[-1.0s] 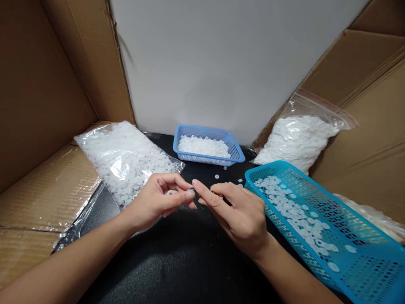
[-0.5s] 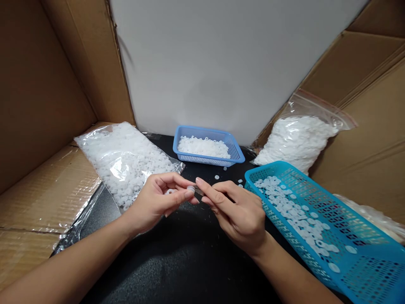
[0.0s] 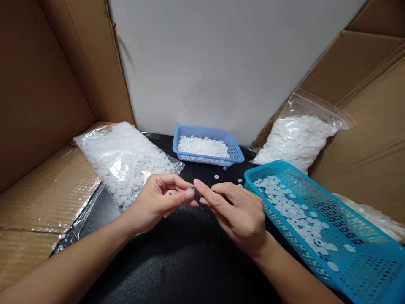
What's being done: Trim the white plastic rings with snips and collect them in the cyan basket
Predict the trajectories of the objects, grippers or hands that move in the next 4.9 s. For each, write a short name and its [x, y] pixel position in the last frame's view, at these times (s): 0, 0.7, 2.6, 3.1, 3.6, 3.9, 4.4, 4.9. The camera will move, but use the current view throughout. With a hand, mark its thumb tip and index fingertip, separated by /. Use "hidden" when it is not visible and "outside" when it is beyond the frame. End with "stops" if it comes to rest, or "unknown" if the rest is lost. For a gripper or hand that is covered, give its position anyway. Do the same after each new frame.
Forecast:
small metal snips: [201, 196] [202, 197] hidden hidden hidden [220, 190] [211, 198] [210, 202]
white plastic ring: [190, 193] [190, 193] [199, 207] [199, 209] [196, 198] [194, 192] [200, 196] [201, 200]
white plastic ring: [170, 193] [169, 193] [174, 204] [174, 205] [175, 202] [172, 197] [178, 198] [179, 201]
left hand: [195, 192]/[195, 194] [196, 192]/[194, 197] [206, 214]/[199, 206] [205, 215]/[200, 208] [205, 201]/[197, 200] [202, 195]/[200, 190] [206, 199]/[205, 195] [206, 203]/[204, 201]
right hand: [206, 196]/[194, 182] [204, 197]/[194, 183] [359, 216]/[369, 234] unknown

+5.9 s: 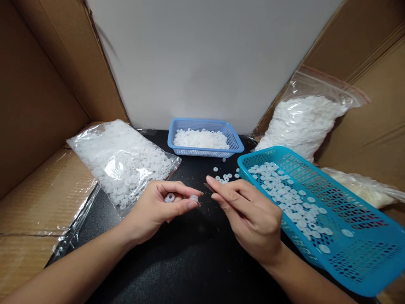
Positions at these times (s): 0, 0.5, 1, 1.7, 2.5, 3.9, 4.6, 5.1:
small metal snips: [211, 190] [203, 198] [202, 198] [215, 184] [202, 193] [204, 200] [204, 203] [204, 204]
white plastic ring: [194, 198] [192, 196] [193, 198] [187, 192] [191, 191] [195, 198] [195, 201] [195, 202]
left hand: [201, 203]/[200, 198] [198, 200]/[198, 195] [198, 201]/[196, 198] [190, 184]/[191, 191] [194, 189]/[198, 186] [200, 199]/[203, 199] [201, 200]/[205, 202] [200, 204]/[204, 205]
right hand: [216, 194]/[203, 177] [212, 200]/[200, 188] [210, 201]/[198, 187] [214, 185]/[205, 170] [212, 199]/[200, 181] [213, 204]/[198, 189] stops

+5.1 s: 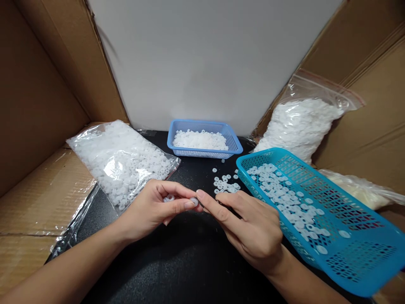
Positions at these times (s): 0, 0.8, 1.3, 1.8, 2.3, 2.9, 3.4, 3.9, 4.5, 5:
small metal snips: [202, 204] [228, 198] [216, 201] [215, 187] [202, 197] [201, 200] [201, 202] [202, 201] [221, 193] [219, 199]
white plastic ring: [194, 202] [194, 200] [198, 202] [191, 195] [191, 194] [192, 198] [193, 200] [195, 202] [204, 197] [199, 205]
left hand: [199, 204]/[203, 205] [197, 203]/[200, 199] [200, 202]/[203, 200] [197, 193]/[197, 190] [198, 195]/[195, 194] [198, 201]/[195, 200] [199, 202]/[196, 200] [200, 205]/[198, 203] [192, 196]/[192, 199] [196, 204]/[209, 201]
right hand: [214, 204]/[198, 191] [213, 191]/[211, 200] [196, 200]/[202, 205] [216, 193]/[206, 167] [209, 200]/[198, 184] [208, 202]/[194, 186] [211, 202]/[196, 189] [212, 201]/[198, 188] [198, 197]/[201, 198] [194, 205]/[204, 206]

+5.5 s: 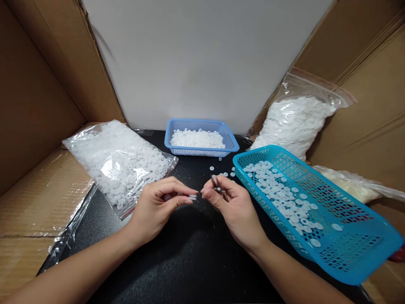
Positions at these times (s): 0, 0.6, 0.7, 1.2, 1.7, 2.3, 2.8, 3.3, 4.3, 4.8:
small metal snips: [219, 187] [208, 192] [208, 192] [199, 194] [197, 194] [196, 196] [196, 198] [220, 179] [198, 191] [197, 195]
white plastic ring: [192, 197] [194, 201] [193, 200] [187, 193] [187, 192] [188, 196] [189, 197] [189, 195] [186, 188] [189, 193]
white plastic ring: hidden [171, 202] [171, 202] [164, 197] [164, 199] [164, 201] [164, 202] [165, 198] stops
left hand: [193, 197]/[198, 196] [198, 202]/[201, 199] [197, 201]/[200, 199] [193, 194]/[192, 191] [193, 193]/[190, 192] [195, 197]/[194, 198] [197, 199]/[195, 201] [195, 200]/[195, 193] [190, 185]/[191, 187] [193, 191]/[195, 194]
right hand: [198, 190]/[203, 193] [194, 199]/[196, 206] [196, 194]/[194, 203] [207, 198]/[193, 179] [204, 198]/[190, 179] [204, 200]/[190, 184] [205, 200]/[193, 186] [215, 181]/[204, 166] [207, 198]/[195, 178] [207, 199]/[192, 180]

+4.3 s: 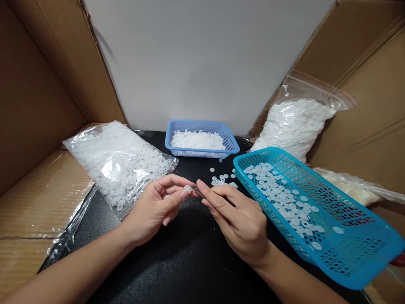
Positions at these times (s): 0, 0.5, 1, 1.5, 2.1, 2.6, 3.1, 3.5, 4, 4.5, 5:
small metal snips: [199, 193] [199, 196] [200, 198] [201, 200] [226, 180] [214, 192] [224, 190] [216, 200] [214, 202] [226, 184] [227, 186]
white plastic ring: [187, 189] [191, 194] [191, 194] [192, 196] [193, 197] [199, 204] [191, 195] [196, 200] stops
white plastic ring: [166, 197] [168, 199] [168, 200] [168, 201] [169, 199] [172, 202] [172, 196] [173, 197] [175, 199] stops
left hand: [192, 186]/[192, 188] [195, 192]/[196, 195] [195, 192]/[196, 195] [195, 195]/[197, 200] [197, 198]/[202, 195] [201, 206]/[206, 202] [197, 194]/[198, 194] [201, 196]/[200, 211] [200, 196]/[197, 206] [201, 200]/[199, 200] [201, 204]/[201, 198]
right hand: [208, 199]/[197, 179] [208, 200]/[194, 181] [209, 201]/[195, 183] [211, 202]/[196, 187] [219, 181]/[210, 171] [199, 197]/[202, 208] [204, 189]/[202, 183] [194, 201]/[192, 197] [196, 197]/[191, 199] [206, 183]/[204, 187] [212, 181]/[206, 191]

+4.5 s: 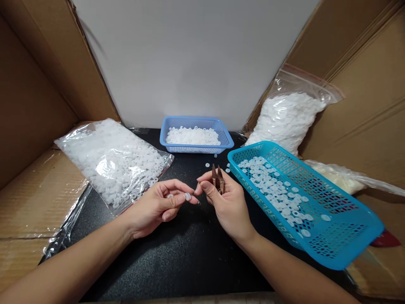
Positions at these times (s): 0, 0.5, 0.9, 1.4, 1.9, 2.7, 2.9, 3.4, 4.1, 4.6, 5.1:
small metal snips: [218, 179] [219, 180] [185, 200] [186, 182] [199, 189] [200, 196] [202, 195] [203, 189] [201, 188] [206, 185] [204, 184]
white plastic ring: [187, 197] [189, 198] [179, 192] [169, 185] [178, 188] [179, 192] [179, 193] [181, 189] [182, 192] stops
white plastic ring: [170, 197] [169, 195] [128, 176] hidden hidden hidden hidden hidden hidden hidden [159, 193]
left hand: [193, 195]/[192, 195] [194, 199]/[194, 193] [137, 153]/[127, 167] [158, 163]/[162, 165] [181, 184]/[182, 198] [181, 184]/[175, 197] [182, 186]/[176, 198] [184, 183]/[180, 202] [186, 189]/[185, 198] [183, 184]/[178, 196] [189, 195]/[178, 192]
right hand: [198, 178]/[197, 183] [203, 176]/[199, 187] [175, 199]/[170, 201] [165, 188]/[165, 185] [179, 191]/[174, 183] [178, 195]/[177, 188] [178, 194]/[179, 190] [181, 190]/[180, 187] [177, 193]/[180, 191] [180, 188]/[183, 189] [179, 190]/[183, 188]

